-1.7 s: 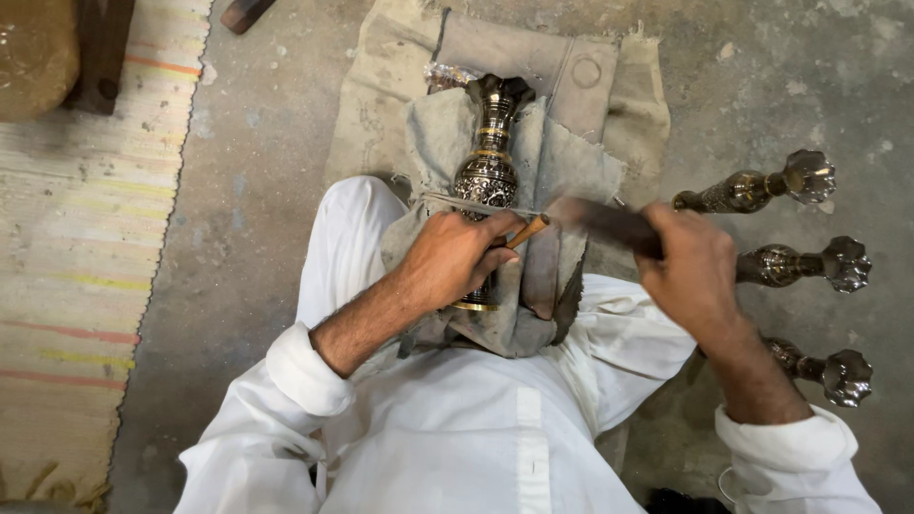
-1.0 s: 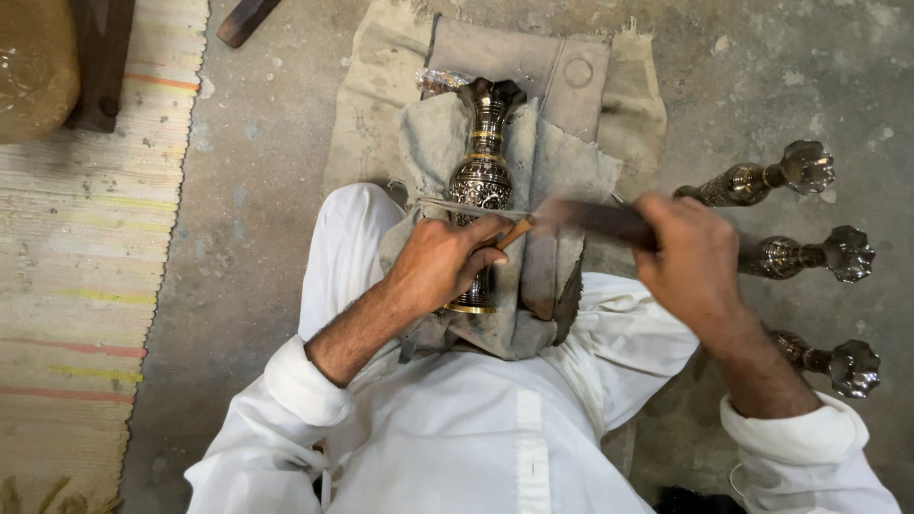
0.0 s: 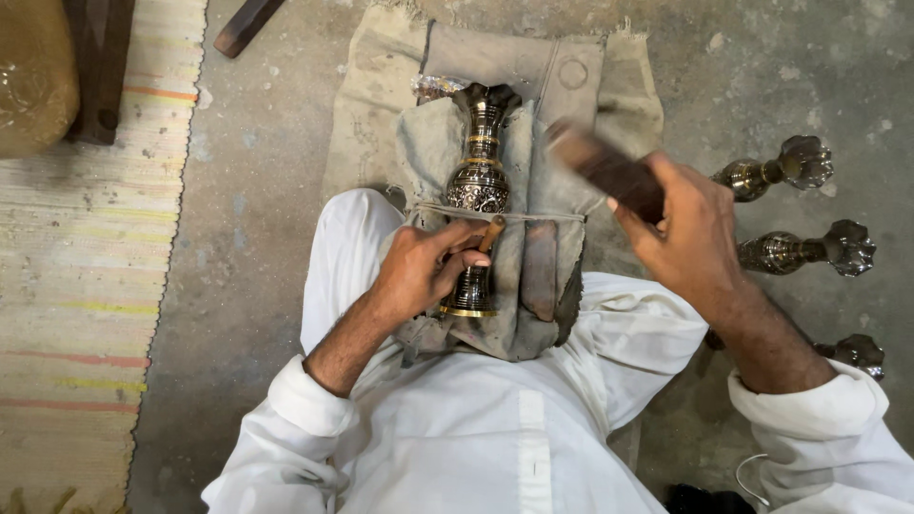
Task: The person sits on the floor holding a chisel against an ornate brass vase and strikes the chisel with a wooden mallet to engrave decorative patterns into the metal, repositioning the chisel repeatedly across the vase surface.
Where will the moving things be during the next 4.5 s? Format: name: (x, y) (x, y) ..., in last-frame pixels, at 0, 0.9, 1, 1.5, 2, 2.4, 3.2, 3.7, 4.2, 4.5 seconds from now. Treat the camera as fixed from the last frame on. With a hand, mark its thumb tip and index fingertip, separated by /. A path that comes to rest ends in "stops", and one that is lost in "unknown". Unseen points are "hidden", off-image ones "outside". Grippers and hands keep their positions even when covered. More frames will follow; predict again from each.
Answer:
dark wooden mallet stick: (636, 187) (633, 178) (615, 172) (609, 160) (591, 190) (644, 222) (647, 227) (668, 197) (646, 196) (641, 212)
small wooden-handled chisel: (486, 243) (465, 241) (465, 239) (457, 241) (455, 220) (517, 225) (510, 228) (509, 228) (500, 227) (493, 231)
left hand: (485, 262)/(485, 224) (471, 259)/(464, 228) (468, 259)/(462, 226) (459, 256)/(454, 229) (463, 234)/(457, 204) (512, 239)/(517, 212) (509, 244)/(511, 214) (508, 241)/(509, 212) (502, 242)/(500, 214) (494, 244)/(492, 215)
right hand: (615, 206)/(641, 189) (614, 190)/(597, 164) (598, 184)/(588, 159) (587, 170)/(578, 146) (596, 216)/(596, 185) (622, 233)/(640, 213) (645, 237)/(646, 219) (632, 219)/(653, 201) (627, 213)/(650, 198) (631, 229)/(629, 194)

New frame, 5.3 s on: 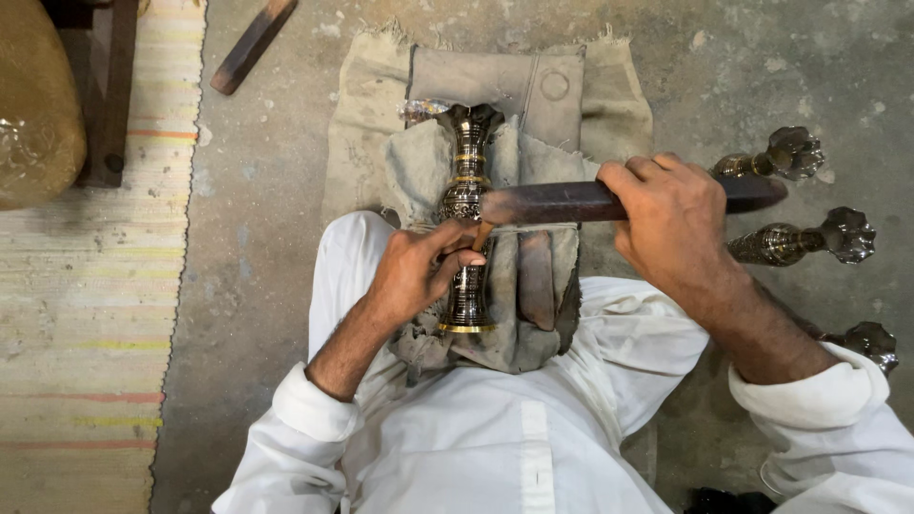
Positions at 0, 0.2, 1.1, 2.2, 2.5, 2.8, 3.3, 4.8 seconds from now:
dark wooden mallet stick: (633, 200) (623, 194) (621, 172) (534, 305) (502, 338) (563, 290) (591, 263) (629, 249)
small wooden-handled chisel: (478, 244) (474, 244) (459, 245) (409, 245) (417, 241) (471, 263) (507, 269) (508, 271)
left hand: (477, 257)/(476, 226) (473, 257)/(473, 224) (463, 257)/(457, 226) (420, 257)/(412, 234) (432, 258)/(423, 230) (478, 281)/(475, 247) (509, 294)/(505, 259) (506, 295)/(508, 262)
right hand: (624, 206)/(618, 180) (620, 210)/(610, 178) (602, 192)/(585, 157) (504, 336)/(540, 296) (510, 340)/(509, 319) (528, 318)/(547, 306) (574, 296)/(581, 275) (614, 272)/(627, 242)

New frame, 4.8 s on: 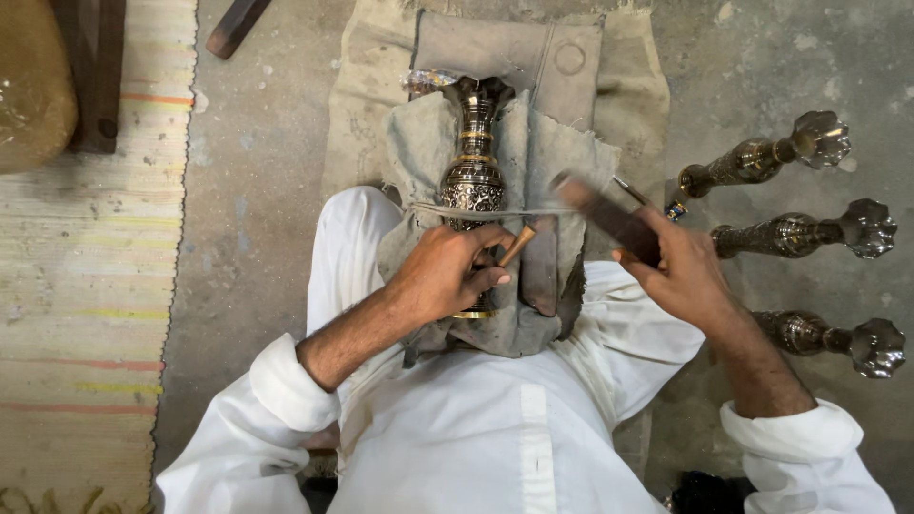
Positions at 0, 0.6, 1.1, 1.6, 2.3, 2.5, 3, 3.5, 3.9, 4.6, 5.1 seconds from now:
dark wooden mallet stick: (636, 236) (629, 243) (617, 216) (620, 227) (623, 231) (622, 232) (625, 229) (619, 216) (624, 211) stops
small wooden-handled chisel: (510, 254) (503, 253) (495, 252) (497, 252) (495, 253) (495, 254) (493, 250) (484, 252) stops
left hand: (507, 279)/(511, 245) (502, 273)/(501, 240) (496, 275)/(495, 235) (497, 274)/(495, 237) (497, 276)/(498, 238) (494, 276)/(497, 238) (492, 271)/(493, 232) (484, 275)/(487, 235) (489, 275)/(490, 239) stops
right hand: (619, 259)/(634, 228) (620, 258)/(625, 228) (600, 237)/(616, 207) (609, 246)/(607, 209) (611, 248)/(607, 208) (610, 248)/(608, 213) (622, 246)/(613, 215) (611, 230)/(596, 196) (625, 224)/(604, 194) (622, 223)/(605, 192) (620, 224)/(609, 200)

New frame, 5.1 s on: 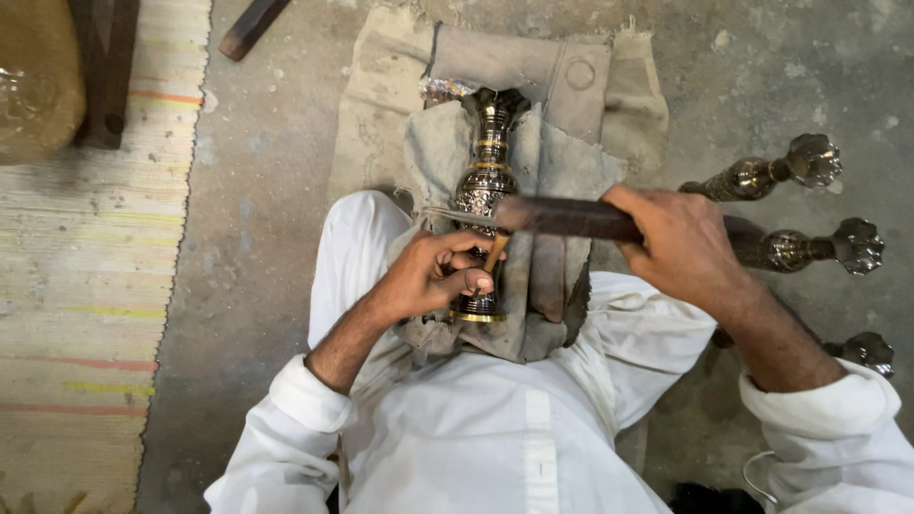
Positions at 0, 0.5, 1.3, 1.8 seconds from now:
dark wooden mallet stick: (631, 224) (637, 213) (619, 220) (624, 192)
small wooden-handled chisel: (490, 263) (490, 259) (473, 256) (473, 254)
left hand: (490, 282)/(499, 248) (492, 277)/(499, 244) (473, 273)/(479, 244) (473, 272)/(477, 245)
right hand: (623, 234)/(614, 211) (629, 232)/(629, 200) (609, 240)/(599, 212) (614, 206)/(588, 183)

